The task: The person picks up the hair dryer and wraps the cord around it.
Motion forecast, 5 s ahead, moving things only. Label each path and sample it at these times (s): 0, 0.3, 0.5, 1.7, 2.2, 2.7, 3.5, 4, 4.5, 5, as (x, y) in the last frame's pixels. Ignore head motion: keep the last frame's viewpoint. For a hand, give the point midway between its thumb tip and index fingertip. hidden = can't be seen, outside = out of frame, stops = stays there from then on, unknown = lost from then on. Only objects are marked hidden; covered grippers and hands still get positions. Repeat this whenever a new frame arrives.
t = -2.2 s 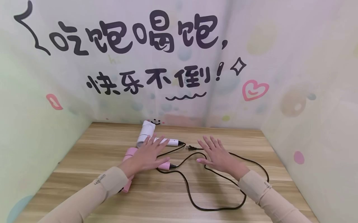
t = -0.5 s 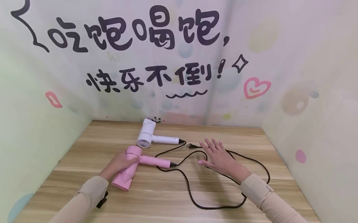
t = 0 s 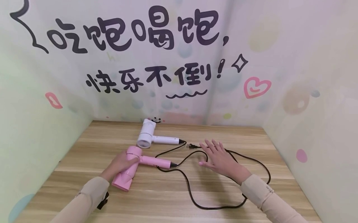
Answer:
pink hair dryer with cord: (130, 163) (130, 163) (130, 161) (148, 147) (149, 146) (149, 151) (161, 151) stops
left hand: (134, 155) (133, 155) (134, 154) (150, 139) (152, 137) (154, 142) (164, 141) (166, 142) stops

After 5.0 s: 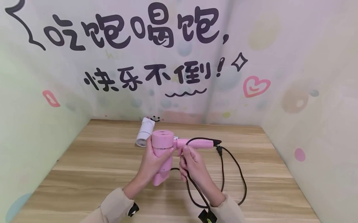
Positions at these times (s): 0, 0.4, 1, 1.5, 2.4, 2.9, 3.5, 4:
pink hair dryer with cord: (163, 151) (162, 150) (167, 152) (167, 152) (166, 156) (165, 158) (174, 158) (169, 152)
left hand: (166, 141) (165, 141) (167, 144) (170, 142) (170, 142) (171, 147) (182, 151) (172, 142)
right hand: (181, 151) (174, 155) (177, 153) (173, 153) (193, 143) (202, 147) (197, 152) (197, 165)

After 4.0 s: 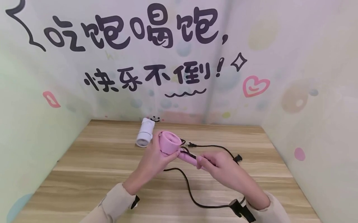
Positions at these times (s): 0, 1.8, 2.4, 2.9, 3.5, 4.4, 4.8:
pink hair dryer with cord: (168, 152) (171, 158) (171, 160) (173, 159) (169, 153) (166, 149) (165, 152)
left hand: (172, 142) (179, 143) (180, 148) (181, 149) (174, 142) (169, 135) (168, 136)
right hand: (196, 164) (190, 160) (196, 153) (196, 156) (195, 159) (183, 167) (186, 165)

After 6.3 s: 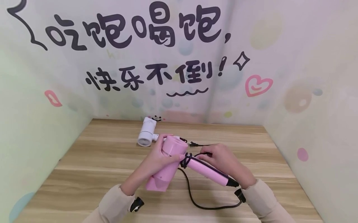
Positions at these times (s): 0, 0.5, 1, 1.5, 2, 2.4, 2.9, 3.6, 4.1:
left hand: (177, 146) (179, 149) (175, 144) (173, 142) (174, 138) (175, 140) (177, 143) (181, 150) (179, 146)
right hand: (198, 158) (201, 154) (199, 158) (192, 164) (188, 165) (190, 168) (200, 153) (203, 157) (202, 158)

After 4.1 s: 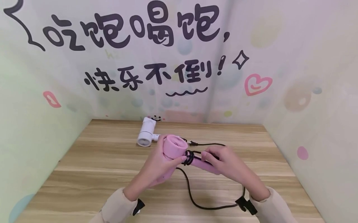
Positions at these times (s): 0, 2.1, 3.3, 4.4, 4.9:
pink hair dryer with cord: (172, 155) (173, 156) (177, 161) (179, 161) (220, 137)
left hand: (179, 146) (179, 143) (185, 154) (184, 147) (171, 149)

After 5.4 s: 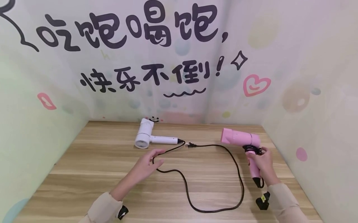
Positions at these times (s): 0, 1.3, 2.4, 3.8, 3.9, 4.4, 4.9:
left hand: (165, 155) (165, 157) (154, 144) (142, 137) (142, 138) (141, 141) (142, 138)
right hand: (254, 150) (260, 149) (222, 135) (198, 158) (199, 158) (202, 158) (203, 154)

